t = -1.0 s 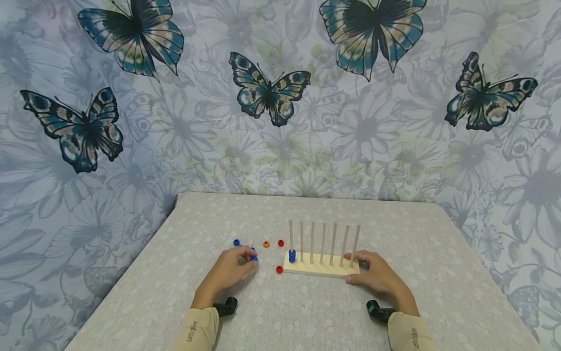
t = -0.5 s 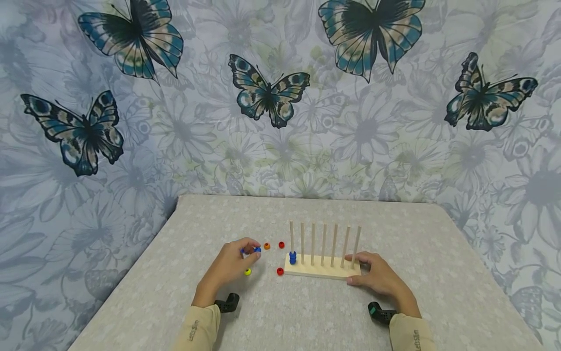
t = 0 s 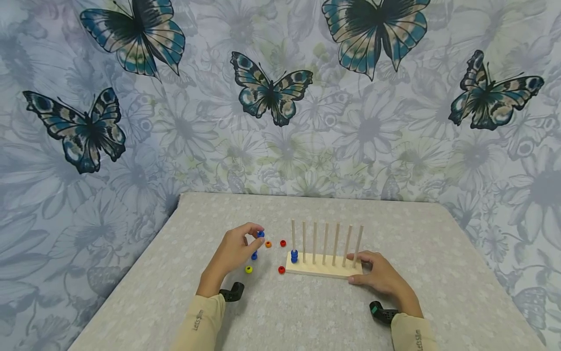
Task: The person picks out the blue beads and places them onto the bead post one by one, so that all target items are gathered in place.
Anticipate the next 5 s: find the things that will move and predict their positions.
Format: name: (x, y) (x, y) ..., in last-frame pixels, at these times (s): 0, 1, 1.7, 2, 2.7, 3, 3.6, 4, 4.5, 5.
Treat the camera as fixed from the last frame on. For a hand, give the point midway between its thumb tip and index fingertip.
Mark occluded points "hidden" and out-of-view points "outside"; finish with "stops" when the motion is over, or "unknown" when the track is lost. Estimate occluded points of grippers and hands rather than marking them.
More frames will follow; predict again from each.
blue bead: (261, 234) (276, 214) (292, 220) (296, 218) (295, 214) (295, 218) (296, 220) (296, 247) stops
left hand: (258, 236) (274, 214) (289, 221) (294, 220) (292, 213) (294, 219) (295, 222) (293, 218) (284, 211) (266, 208)

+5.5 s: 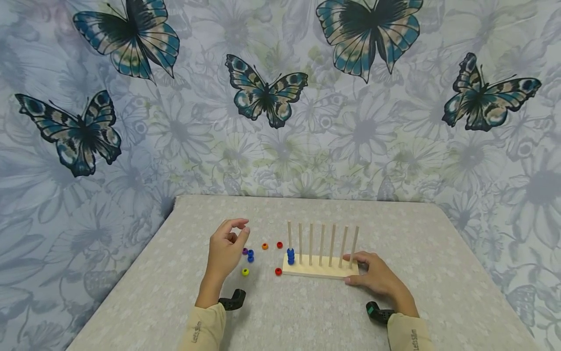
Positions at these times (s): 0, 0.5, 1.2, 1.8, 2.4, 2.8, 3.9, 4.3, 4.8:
blue bead: (251, 258) (251, 258) (251, 258) (251, 258) (251, 258) (251, 258) (251, 258) (251, 254) (252, 242)
left hand: (242, 225) (242, 237) (243, 250) (245, 258) (245, 260) (245, 259) (245, 260) (245, 254) (247, 242)

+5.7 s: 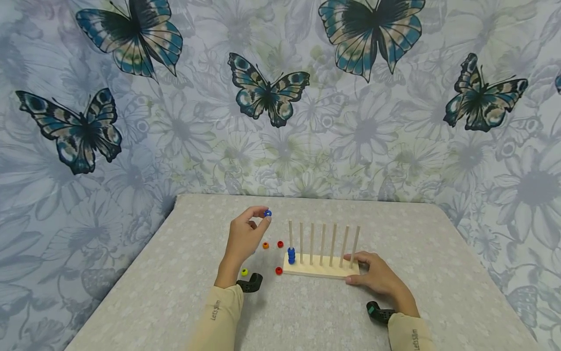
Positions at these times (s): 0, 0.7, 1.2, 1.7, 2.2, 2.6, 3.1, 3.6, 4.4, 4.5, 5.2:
blue bead: (268, 213) (278, 214) (284, 215) (288, 218) (290, 221) (290, 221) (289, 222) (289, 246) stops
left hand: (263, 213) (272, 214) (278, 216) (282, 219) (285, 222) (286, 222) (284, 221) (281, 221) (244, 209) (243, 211) (243, 229)

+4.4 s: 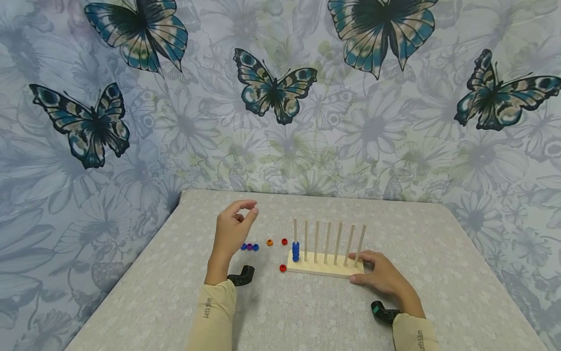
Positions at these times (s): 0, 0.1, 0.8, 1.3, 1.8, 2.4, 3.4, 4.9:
blue bead: (255, 247) (255, 247) (255, 247) (255, 247) (255, 247) (256, 246) (255, 233) (279, 210)
left hand: (251, 206) (250, 208) (249, 226) (251, 237) (251, 244) (251, 246) (250, 233) (275, 210)

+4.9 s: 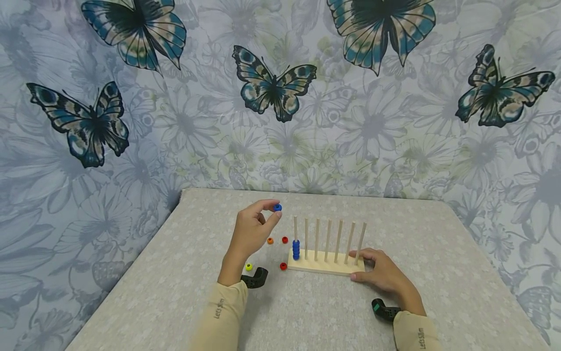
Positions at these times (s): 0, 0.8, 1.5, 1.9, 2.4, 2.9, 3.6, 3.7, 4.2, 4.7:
blue bead: (278, 208) (292, 211) (295, 214) (295, 216) (295, 218) (295, 219) (296, 239) stops
left hand: (274, 208) (288, 210) (290, 214) (290, 216) (290, 218) (290, 219) (277, 210) (273, 208) (249, 213) (239, 226)

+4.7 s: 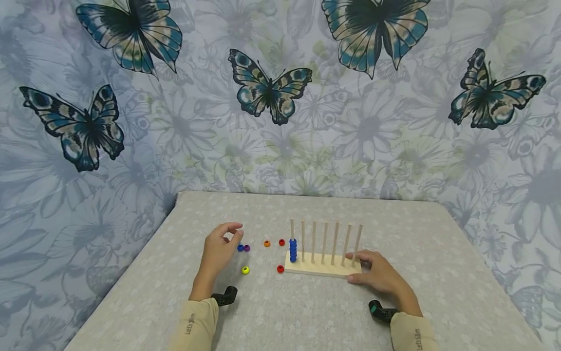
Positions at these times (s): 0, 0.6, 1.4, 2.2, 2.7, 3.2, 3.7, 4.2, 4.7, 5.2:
blue bead: (240, 248) (240, 248) (240, 248) (240, 247) (239, 247) (239, 247) (237, 245) (238, 231) (244, 216) (256, 210)
left hand: (236, 228) (232, 241) (233, 248) (233, 247) (233, 247) (232, 248) (230, 246) (231, 232) (239, 218) (250, 210)

